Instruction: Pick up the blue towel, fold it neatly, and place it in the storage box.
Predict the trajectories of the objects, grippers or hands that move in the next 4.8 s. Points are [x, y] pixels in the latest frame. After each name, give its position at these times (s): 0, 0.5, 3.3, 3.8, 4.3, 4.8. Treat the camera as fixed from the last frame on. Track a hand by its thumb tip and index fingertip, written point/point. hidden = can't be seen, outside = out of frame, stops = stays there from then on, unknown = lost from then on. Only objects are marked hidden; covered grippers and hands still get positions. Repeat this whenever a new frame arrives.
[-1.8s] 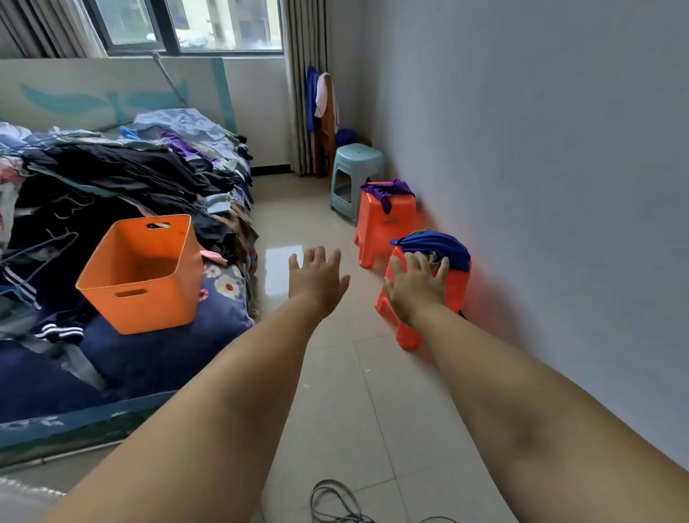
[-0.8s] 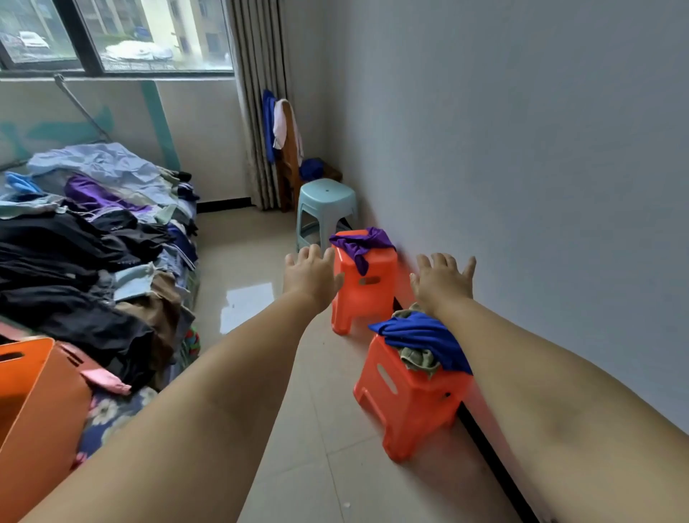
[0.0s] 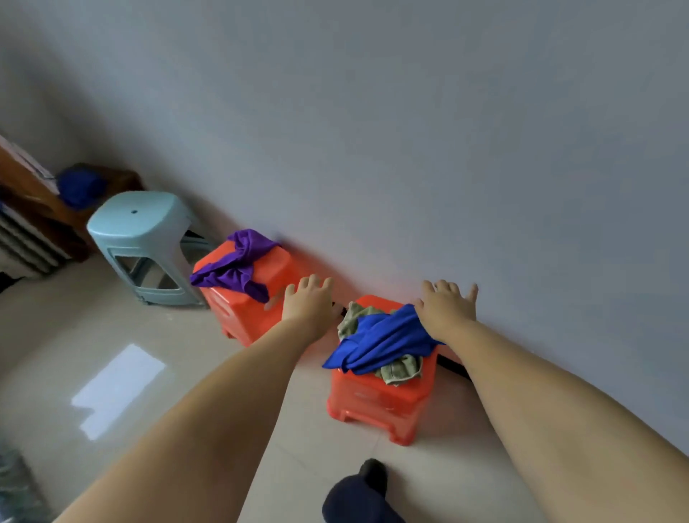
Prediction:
blue towel: [383, 340] [383, 340] [381, 266] [393, 251] [397, 248] [405, 237]
left hand: [341, 298]/[329, 277] [350, 299]/[344, 290] [370, 217]/[386, 241] [362, 160]/[372, 162] [362, 163]/[366, 173] [359, 179]/[352, 192]
right hand: [420, 297]/[425, 290] [412, 295]/[420, 290] [414, 247]/[403, 247] [440, 243]/[434, 232] [497, 250]/[487, 254] [533, 207]/[522, 210]

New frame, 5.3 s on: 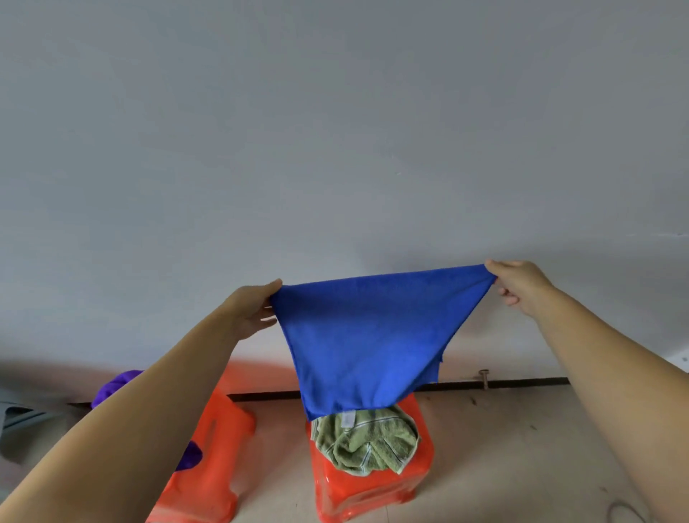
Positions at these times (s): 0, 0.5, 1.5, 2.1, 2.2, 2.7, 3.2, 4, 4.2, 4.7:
blue towel: [371, 334] [375, 319] [374, 329] [382, 298] [381, 319] [367, 412] [366, 399] [366, 408] [366, 410] [366, 396]
left hand: [284, 286]/[287, 294] [283, 293]/[290, 292] [292, 295]/[293, 301] [287, 282]/[295, 281] [287, 311]/[293, 309] [290, 436]/[300, 434] [302, 367]/[305, 372] [303, 402]/[301, 415] [308, 406]/[299, 429] [314, 399]/[316, 393]
right hand: [485, 261]/[482, 271] [485, 283]/[486, 285] [490, 285]/[492, 291] [477, 289]/[479, 289] [473, 316]/[473, 316] [458, 432]/[455, 432] [425, 365]/[425, 371] [424, 413]/[431, 430] [419, 415]/[432, 428] [407, 373]/[406, 366]

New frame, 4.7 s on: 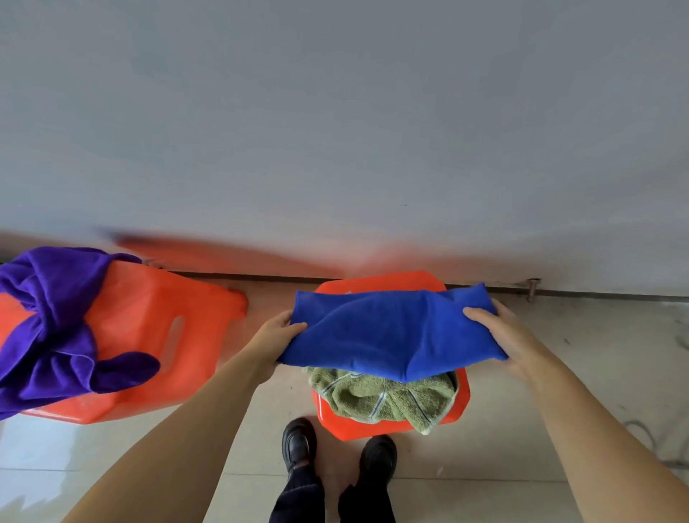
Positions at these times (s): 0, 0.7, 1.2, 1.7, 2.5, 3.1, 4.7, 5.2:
blue towel: [390, 332] [344, 319] [361, 319] [476, 367] [592, 469] outside outside outside
left hand: [308, 326]/[312, 314] [310, 305]/[312, 315] [322, 285]/[343, 283] [413, 286]/[403, 276] [648, 279]/[639, 283] outside outside outside
right hand: [462, 308]/[461, 295] [283, 352]/[287, 344] [410, 301]/[385, 317] [551, 349]/[525, 310] outside unknown

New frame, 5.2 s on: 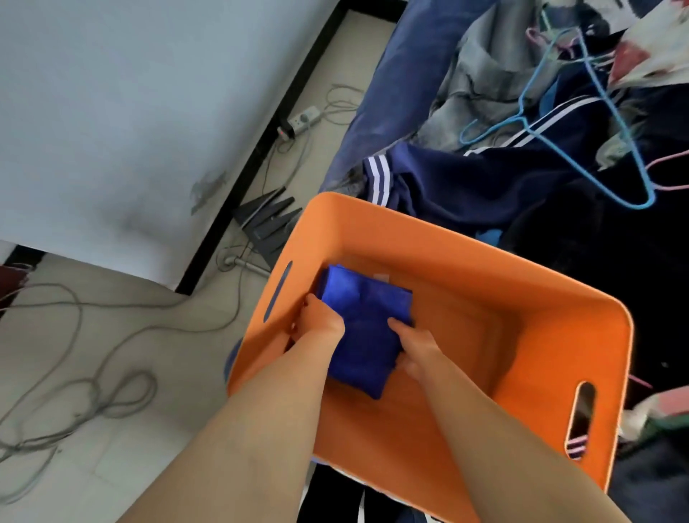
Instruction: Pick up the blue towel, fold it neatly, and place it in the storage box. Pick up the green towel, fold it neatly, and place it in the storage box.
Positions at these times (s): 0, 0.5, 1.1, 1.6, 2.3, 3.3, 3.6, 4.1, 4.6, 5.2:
blue towel: [365, 328] [344, 364] hidden hidden hidden hidden hidden hidden hidden hidden
left hand: [327, 318]/[305, 297] [256, 297]/[268, 288] unknown
right hand: [383, 320]/[388, 320] [364, 284]/[371, 290] outside unknown

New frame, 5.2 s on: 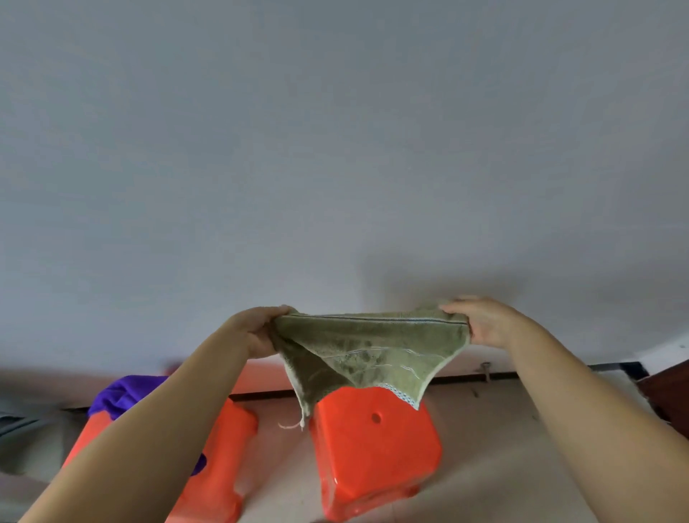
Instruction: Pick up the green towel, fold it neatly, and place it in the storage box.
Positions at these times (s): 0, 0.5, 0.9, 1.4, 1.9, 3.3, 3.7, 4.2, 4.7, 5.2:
green striped towel: [368, 350] [376, 338] [367, 326] [354, 366] [348, 322] [380, 407] [382, 431] [376, 432] [374, 434] [380, 430]
left hand: [292, 314]/[295, 316] [283, 288]/[283, 289] [282, 286]/[280, 294] [273, 308]/[277, 311] [257, 279]/[254, 281] [302, 413]/[299, 413] [311, 406]/[310, 405] [323, 417]/[312, 423] [317, 433]/[313, 442] [333, 421]/[327, 419]
right hand: [437, 312]/[434, 303] [462, 289]/[454, 273] [461, 284]/[459, 290] [449, 331]/[447, 326] [456, 320]/[441, 306] [471, 407]/[465, 404] [446, 401]/[446, 402] [427, 408]/[431, 419] [434, 425]/[439, 436] [422, 404]/[417, 400]

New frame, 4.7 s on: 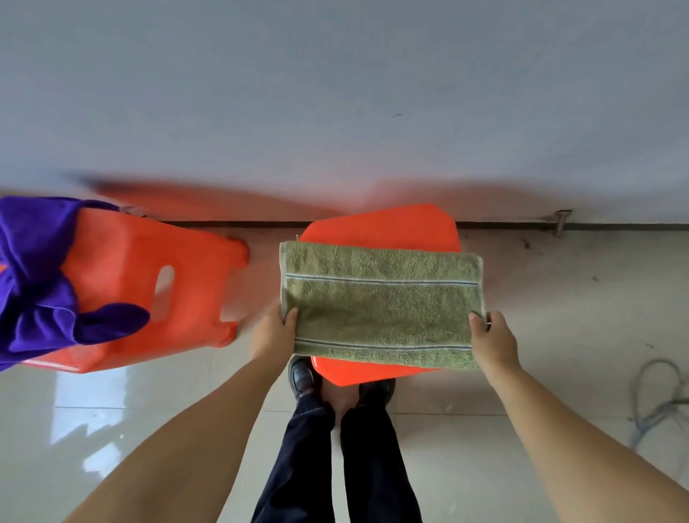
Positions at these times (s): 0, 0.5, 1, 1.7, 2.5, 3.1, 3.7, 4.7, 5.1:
green striped towel: [381, 305] [388, 305] [342, 292] [375, 308] outside hidden outside outside outside
left hand: [293, 307]/[288, 316] [316, 295]/[309, 289] [280, 274]/[318, 291] [355, 285]/[365, 277] outside unknown
right hand: [475, 314]/[479, 329] [467, 292]/[459, 283] [292, 294]/[305, 263] [421, 275]/[381, 297] outside unknown

